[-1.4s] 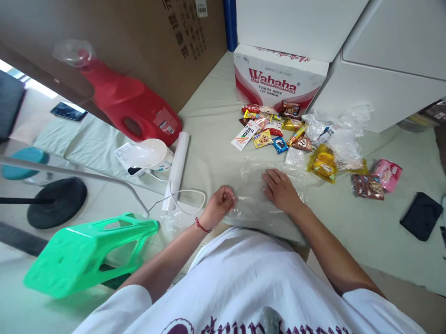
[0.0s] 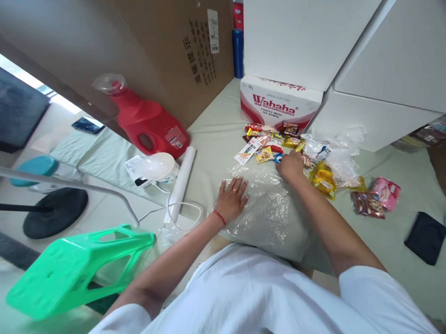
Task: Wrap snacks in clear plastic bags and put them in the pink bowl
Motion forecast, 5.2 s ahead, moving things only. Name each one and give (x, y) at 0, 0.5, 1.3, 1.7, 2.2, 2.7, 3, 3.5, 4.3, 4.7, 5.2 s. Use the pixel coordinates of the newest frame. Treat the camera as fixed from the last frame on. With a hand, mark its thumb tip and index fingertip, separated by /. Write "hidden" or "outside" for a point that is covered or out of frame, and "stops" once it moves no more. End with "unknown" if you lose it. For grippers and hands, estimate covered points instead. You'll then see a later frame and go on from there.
clear plastic wrap sheet: (265, 206) (265, 206) (265, 206) (265, 206) (265, 206) (265, 206) (265, 206) (265, 206) (259, 201) (260, 188) (266, 193)
blue snack packet: (279, 159) (269, 196) (262, 191) (265, 187) (249, 191) (249, 191) (249, 191) hidden hidden hidden hidden
yellow snack packet: (264, 155) (264, 155) (264, 155) (264, 155) (264, 155) (271, 155) (260, 192) (256, 193) (258, 195) (258, 195) (262, 195)
left hand: (247, 195)/(249, 182) (256, 196)/(260, 183) (242, 195)/(243, 179) (241, 194)/(242, 179) (241, 194)/(241, 179) (241, 194)/(241, 179) (241, 194)/(241, 179) (240, 193)/(241, 179) (224, 215)/(227, 220) (228, 176)/(228, 174) (251, 191)/(258, 186)
right hand: (277, 161)/(285, 159) (273, 201)/(272, 190) (270, 185)/(275, 183) (274, 195)/(268, 183) (268, 178)/(262, 169) (272, 155)/(269, 151) (259, 184)/(257, 184) (256, 201)/(255, 184) (284, 222)/(280, 226) (291, 186)/(290, 185) (261, 172)/(264, 168)

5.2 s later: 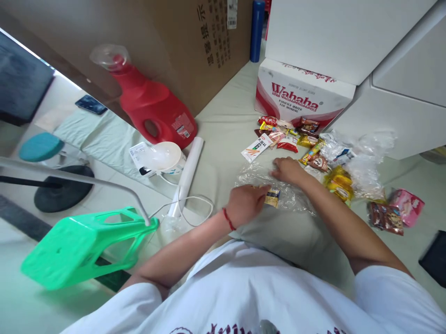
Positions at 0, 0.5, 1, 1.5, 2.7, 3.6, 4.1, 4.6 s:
clear plastic wrap sheet: (275, 193) (269, 193) (260, 192) (279, 193) (273, 197) (281, 199) (321, 211) (405, 222)
blue snack packet: hidden hidden hidden hidden (274, 191) (283, 193) (328, 212) (412, 223)
yellow snack packet: (272, 197) (272, 199) (260, 194) hidden (271, 195) (279, 200) (310, 207) (397, 219)
left hand: (262, 194)/(268, 188) (264, 197)/(267, 195) (239, 176)/(235, 176) (264, 193)/(268, 199) (271, 199)/(274, 202) (274, 202)/(279, 195) (286, 227)/(299, 216) (263, 210)/(268, 210)
right hand: (272, 171)/(275, 167) (274, 194)/(265, 192) (259, 214)/(252, 202) (260, 217)/(256, 210) (278, 201)/(282, 204) (285, 207)/(283, 208) (342, 225)/(335, 217) (414, 230)/(412, 231)

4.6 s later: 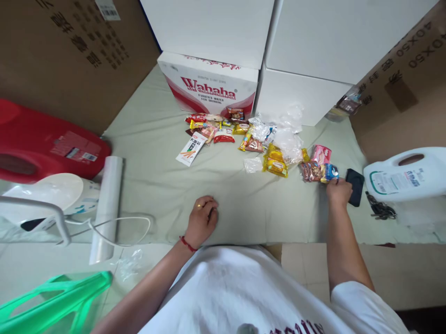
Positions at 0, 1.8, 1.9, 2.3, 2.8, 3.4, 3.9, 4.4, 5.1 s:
clear plastic wrap sheet: (329, 173) (332, 163) stops
blue snack packet: (332, 172) (335, 161) stops
yellow snack packet: (324, 173) (329, 164) stops
clear plastic wrap sheet: (289, 145) (253, 175) (231, 191) (248, 186) (241, 191) (241, 195) (246, 208) (246, 197) (221, 198)
left hand: (213, 210)/(218, 208) (213, 190)/(224, 195) (219, 182)/(229, 187) (212, 165)/(211, 175) (241, 199)/(236, 204) (219, 193)/(219, 199) (231, 192)/(231, 193) (206, 202)/(208, 203) (172, 204)/(171, 203)
right hand: (333, 177)/(333, 177) (261, 166)/(263, 165) unknown

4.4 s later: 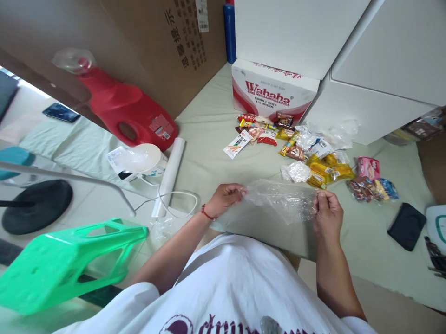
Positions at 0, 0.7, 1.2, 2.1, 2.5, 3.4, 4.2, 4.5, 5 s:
clear plastic wrap sheet: (282, 199) (258, 193) (273, 193) (251, 195) (259, 201) (258, 196) (265, 199) (255, 202) (255, 202)
left hand: (247, 193)/(246, 195) (220, 187)/(218, 186) (264, 187)/(264, 191) (213, 177)/(215, 174) (251, 201)/(257, 189) (238, 178)/(244, 177) (248, 179)/(250, 167) (247, 188)/(250, 175) (239, 181)/(241, 167)
right hand: (320, 192)/(318, 194) (298, 183)/(299, 184) (309, 191)/(300, 190) (285, 190)/(288, 191) (288, 189)/(291, 191) (290, 183)/(294, 178) (306, 234)/(306, 223) (301, 200)/(301, 189) (269, 171)/(263, 171)

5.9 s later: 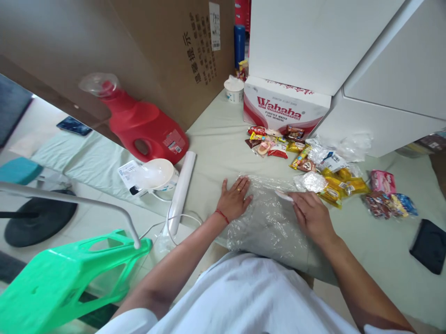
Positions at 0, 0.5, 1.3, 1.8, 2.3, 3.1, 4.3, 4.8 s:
clear plastic wrap sheet: (268, 219) (268, 219) (268, 219) (268, 219) (268, 219) (268, 219) (265, 200) (273, 203)
long white snack packet: (284, 196) (299, 178) stops
pink biscuit packet: (264, 148) (264, 147) (263, 212) (264, 213) (264, 213) (262, 215) (267, 212) (269, 215)
pale pink snack packet: (274, 134) (274, 134) (274, 134) (272, 130) (269, 213) (266, 211) (266, 206) (272, 208)
left hand: (251, 196)/(252, 181) (253, 196)/(253, 180) (253, 196)/(253, 180) (252, 195)/(253, 180) (253, 196)/(253, 181) (252, 195)/(253, 180) (228, 187)/(229, 181) (267, 207)/(276, 209)
right hand: (294, 204)/(285, 191) (276, 149)/(269, 145) (270, 221)/(263, 210) (275, 129)/(272, 127) (283, 212)/(279, 214) (268, 224)/(267, 218) (296, 192)/(295, 189) (268, 184)/(268, 186)

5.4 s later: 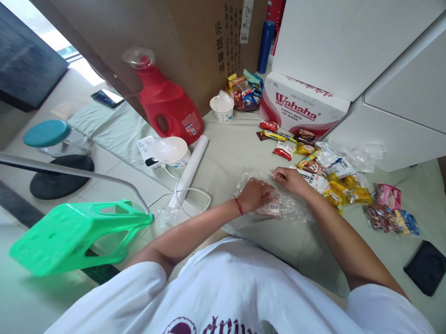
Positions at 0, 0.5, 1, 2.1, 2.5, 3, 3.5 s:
clear plastic wrap sheet: (275, 198) (259, 200) (259, 201) (295, 212) (405, 254) (401, 244) (397, 235)
pink biscuit packet: (269, 208) (260, 202) (261, 203) (296, 213) (409, 253) (404, 244) (399, 234)
pale pink snack packet: (273, 201) (262, 199) (262, 199) (298, 212) (405, 256) (400, 246) (396, 237)
white paper bowl: (222, 108) (222, 108) (222, 108) (222, 108) (222, 108) (223, 107) (264, 156)
left hand: (271, 195)/(272, 194) (255, 199)/(257, 183) (255, 197)/(249, 202) (292, 239)/(300, 230) (260, 212)/(266, 206) (232, 118)/(229, 108) (257, 166)/(264, 169)
right hand: (274, 177)/(274, 180) (272, 214)/(257, 211) (273, 219)/(256, 211) (298, 219)/(288, 208) (403, 252)/(403, 265) unknown

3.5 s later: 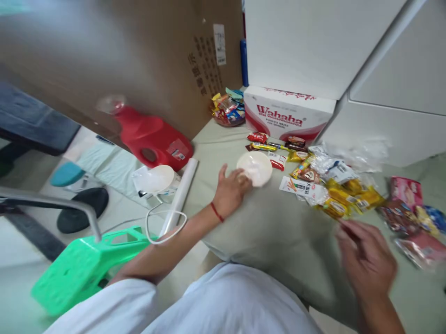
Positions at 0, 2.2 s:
white paper bowl: (254, 170) (294, 232)
left hand: (245, 185)/(253, 185) (276, 224)/(276, 228)
right hand: (342, 235)/(343, 223) (331, 210)/(323, 207)

